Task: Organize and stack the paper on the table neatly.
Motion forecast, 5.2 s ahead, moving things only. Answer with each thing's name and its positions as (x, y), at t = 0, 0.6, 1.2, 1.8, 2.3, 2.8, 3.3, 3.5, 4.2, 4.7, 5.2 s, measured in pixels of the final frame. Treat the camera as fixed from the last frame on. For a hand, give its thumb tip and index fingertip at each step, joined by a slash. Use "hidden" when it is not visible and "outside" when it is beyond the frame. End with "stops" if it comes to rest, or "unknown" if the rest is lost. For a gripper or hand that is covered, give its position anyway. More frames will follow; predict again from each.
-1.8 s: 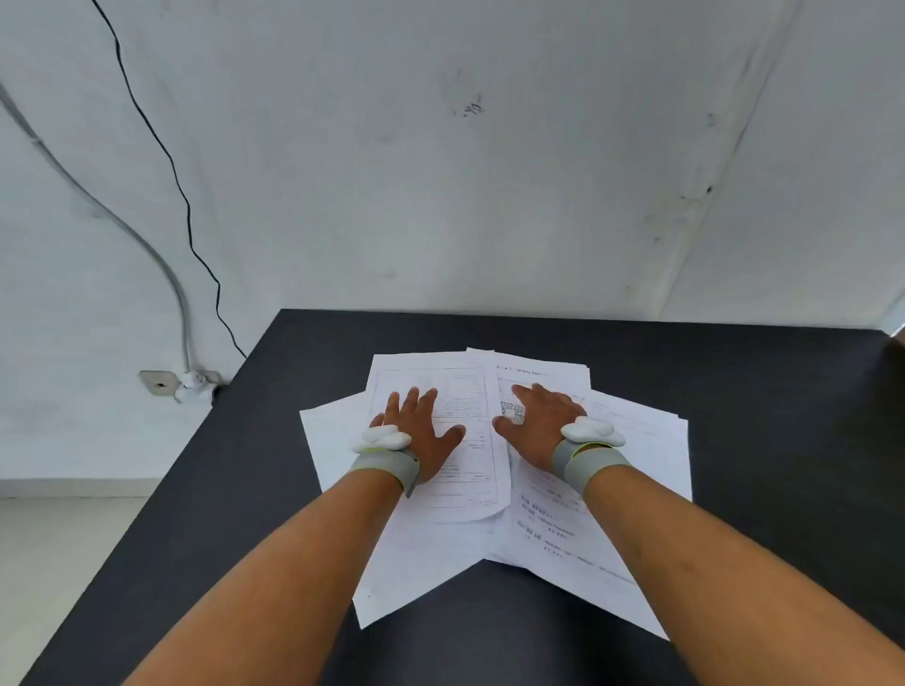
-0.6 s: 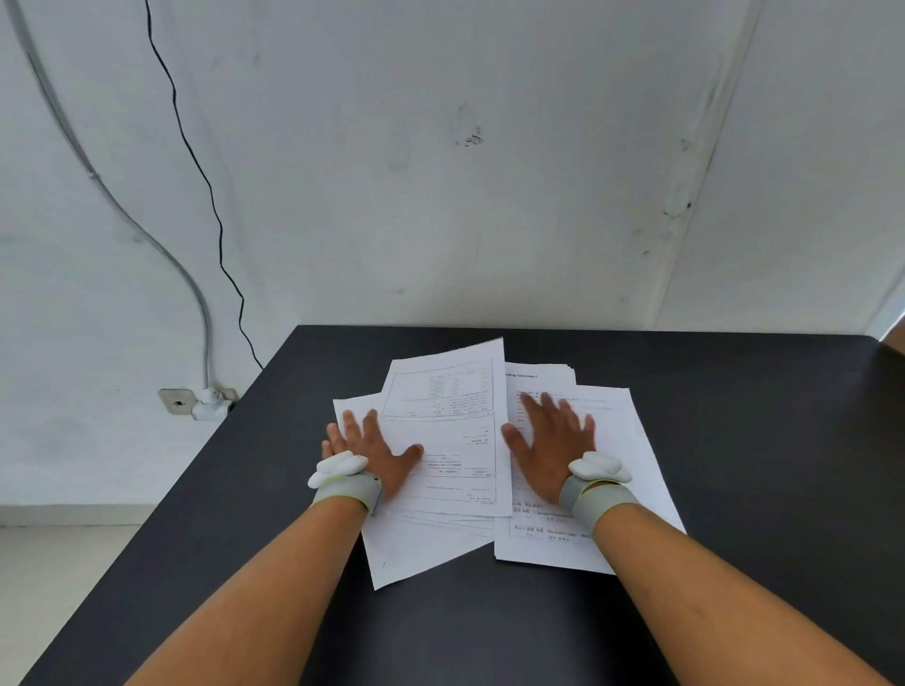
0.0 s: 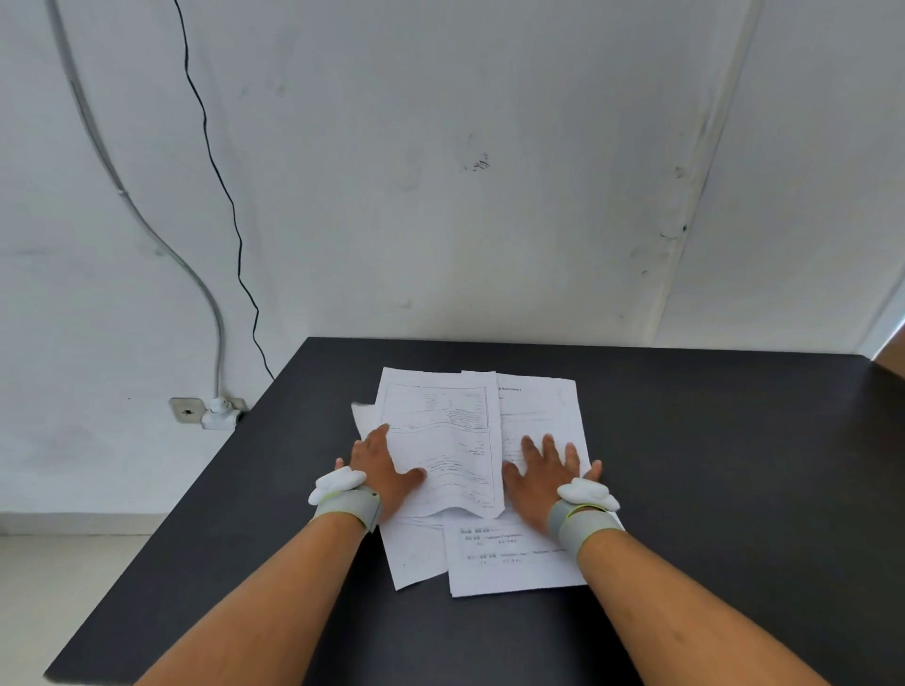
stack of white printed papers: (474, 474) (471, 480) (475, 458) (479, 478) (473, 349) (490, 350) (488, 379) (497, 351) (495, 387) stops
left hand: (421, 466)/(383, 424) (415, 424)/(392, 428) (423, 432)/(424, 416) (434, 431)/(433, 424) (432, 340)/(426, 317) (433, 307)/(430, 294) (433, 282)/(434, 276) (439, 273)/(438, 262) (448, 360)/(449, 355) (426, 370)/(437, 363) (425, 401)/(436, 388)
right hand: (508, 459)/(525, 436) (521, 446)/(539, 428) (513, 418)/(570, 405) (516, 429)/(516, 424) (535, 319)/(540, 297) (544, 316)/(547, 302) (541, 321)/(545, 307) (541, 334)/(543, 317) (531, 373)/(532, 362) (531, 389)/(533, 382) (529, 418)/(526, 407)

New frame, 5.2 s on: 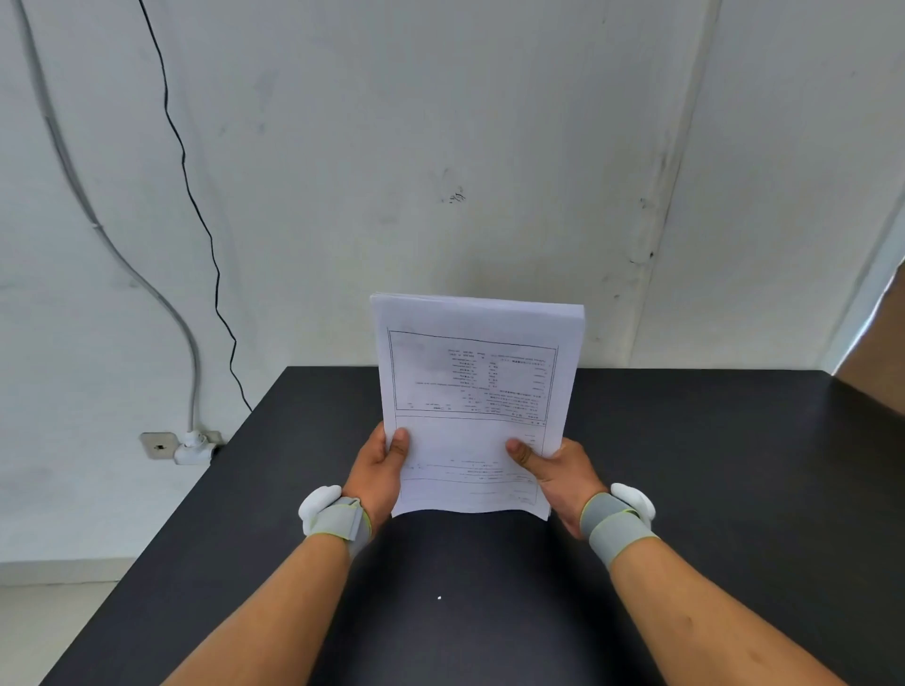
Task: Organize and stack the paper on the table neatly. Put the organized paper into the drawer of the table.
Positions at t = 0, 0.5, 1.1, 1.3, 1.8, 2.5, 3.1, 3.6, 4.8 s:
stack of white printed papers: (474, 410) (473, 409) (525, 424) (599, 451) outside outside outside outside outside
left hand: (405, 429)/(416, 416) (405, 445)/(415, 432) (452, 446)/(458, 459) (520, 466)/(521, 476) (771, 575)/(761, 585) outside outside outside outside
right hand: (508, 444)/(506, 433) (509, 457)/(504, 454) (581, 471)/(570, 473) (667, 514)/(653, 516) outside outside outside outside outside

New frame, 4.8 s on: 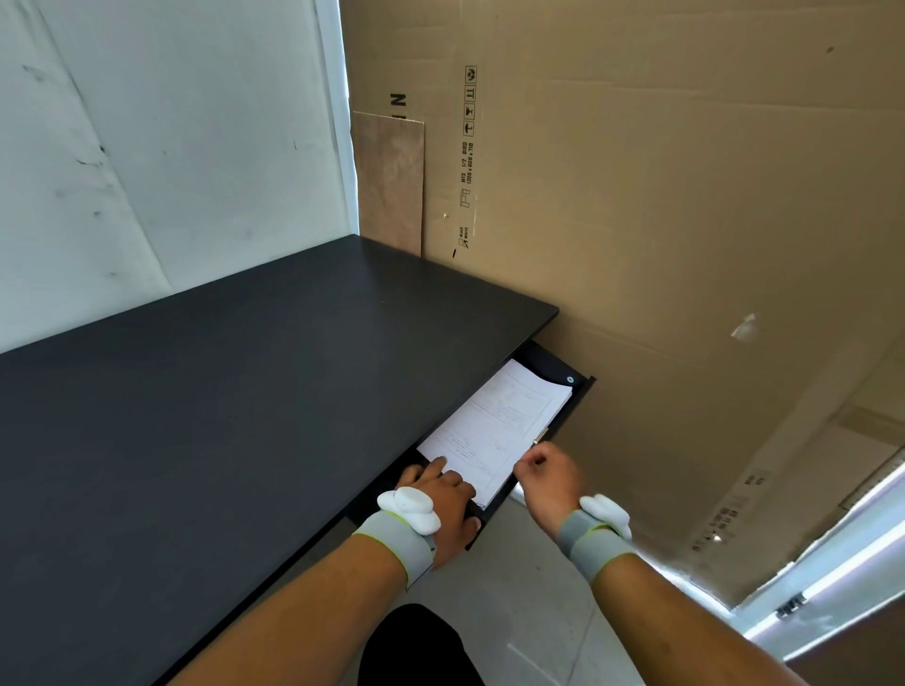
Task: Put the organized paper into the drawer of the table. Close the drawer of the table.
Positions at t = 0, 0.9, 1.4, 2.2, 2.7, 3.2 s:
black table drawer: (506, 436) (494, 445) (488, 429) (470, 388) (453, 404) hidden
left hand: (477, 513)/(471, 488) (411, 436)/(419, 408) stops
right hand: (522, 465)/(520, 467) (521, 460)/(527, 447) (481, 449)/(496, 441) (463, 431)/(467, 389) (443, 431)/(446, 429) (433, 440)/(442, 434)

